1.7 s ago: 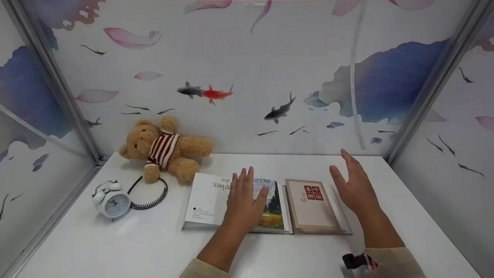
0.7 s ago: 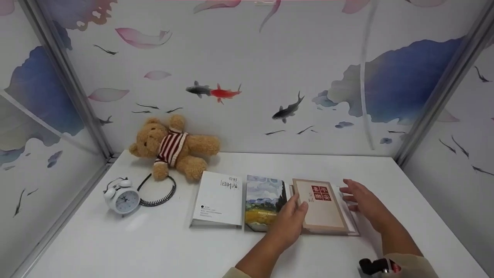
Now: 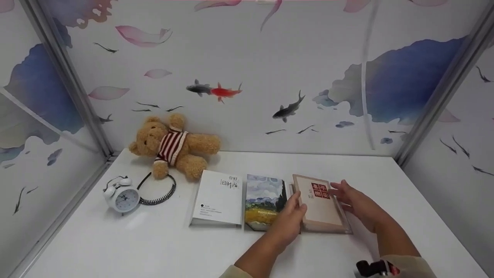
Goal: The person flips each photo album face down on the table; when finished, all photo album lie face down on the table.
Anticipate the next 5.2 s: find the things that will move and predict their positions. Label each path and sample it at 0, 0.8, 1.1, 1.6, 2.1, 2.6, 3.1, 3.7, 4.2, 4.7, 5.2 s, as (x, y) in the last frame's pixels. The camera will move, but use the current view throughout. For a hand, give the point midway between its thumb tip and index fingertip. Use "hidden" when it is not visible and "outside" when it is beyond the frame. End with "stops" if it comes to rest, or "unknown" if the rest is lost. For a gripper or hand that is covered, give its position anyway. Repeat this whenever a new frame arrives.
beige photo album with red characters: (321, 204) (318, 202) (316, 201) (318, 197) (326, 193) (339, 194) (339, 200) (335, 206) stops
left hand: (306, 196) (305, 192) (301, 189) (303, 185) (316, 176) (318, 189) (319, 199) (318, 196) (294, 183) (251, 168) (245, 171)
right hand: (338, 183) (330, 185) (324, 188) (321, 181) (328, 173) (349, 176) (355, 178) (355, 187) (341, 176) (296, 172) (292, 176)

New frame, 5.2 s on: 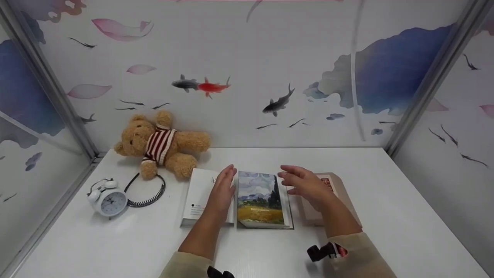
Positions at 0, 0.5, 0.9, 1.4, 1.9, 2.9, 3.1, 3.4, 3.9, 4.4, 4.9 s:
landscape painting photo album: (262, 199) (261, 200) (261, 198) (258, 193) (258, 188) (269, 189) (271, 190) (271, 192) (268, 195) stops
left hand: (236, 168) (240, 175) (241, 175) (243, 168) (245, 166) (251, 179) (250, 180) (249, 180) (249, 178) (243, 174) (205, 166)
right hand: (284, 171) (276, 180) (274, 182) (262, 183) (267, 171) (281, 168) (287, 169) (290, 169) (288, 175) (282, 175) (250, 173)

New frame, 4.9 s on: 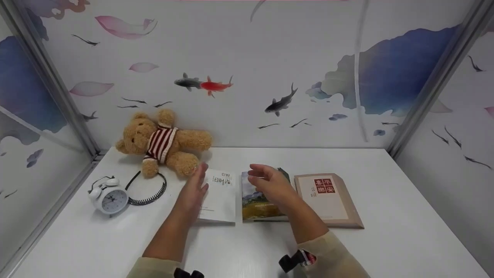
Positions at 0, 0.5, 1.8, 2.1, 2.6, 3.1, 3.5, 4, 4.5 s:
white photo album: (211, 196) (211, 196) (208, 191) (207, 188) (208, 187) (216, 188) (219, 189) (215, 191) (211, 197)
left hand: (207, 165) (183, 172) (189, 173) (193, 168) (193, 166) (198, 174) (197, 182) (196, 182) (190, 183)
right hand: (252, 172) (231, 174) (223, 180) (222, 173) (220, 177) (227, 174) (231, 173) (232, 176) (231, 183)

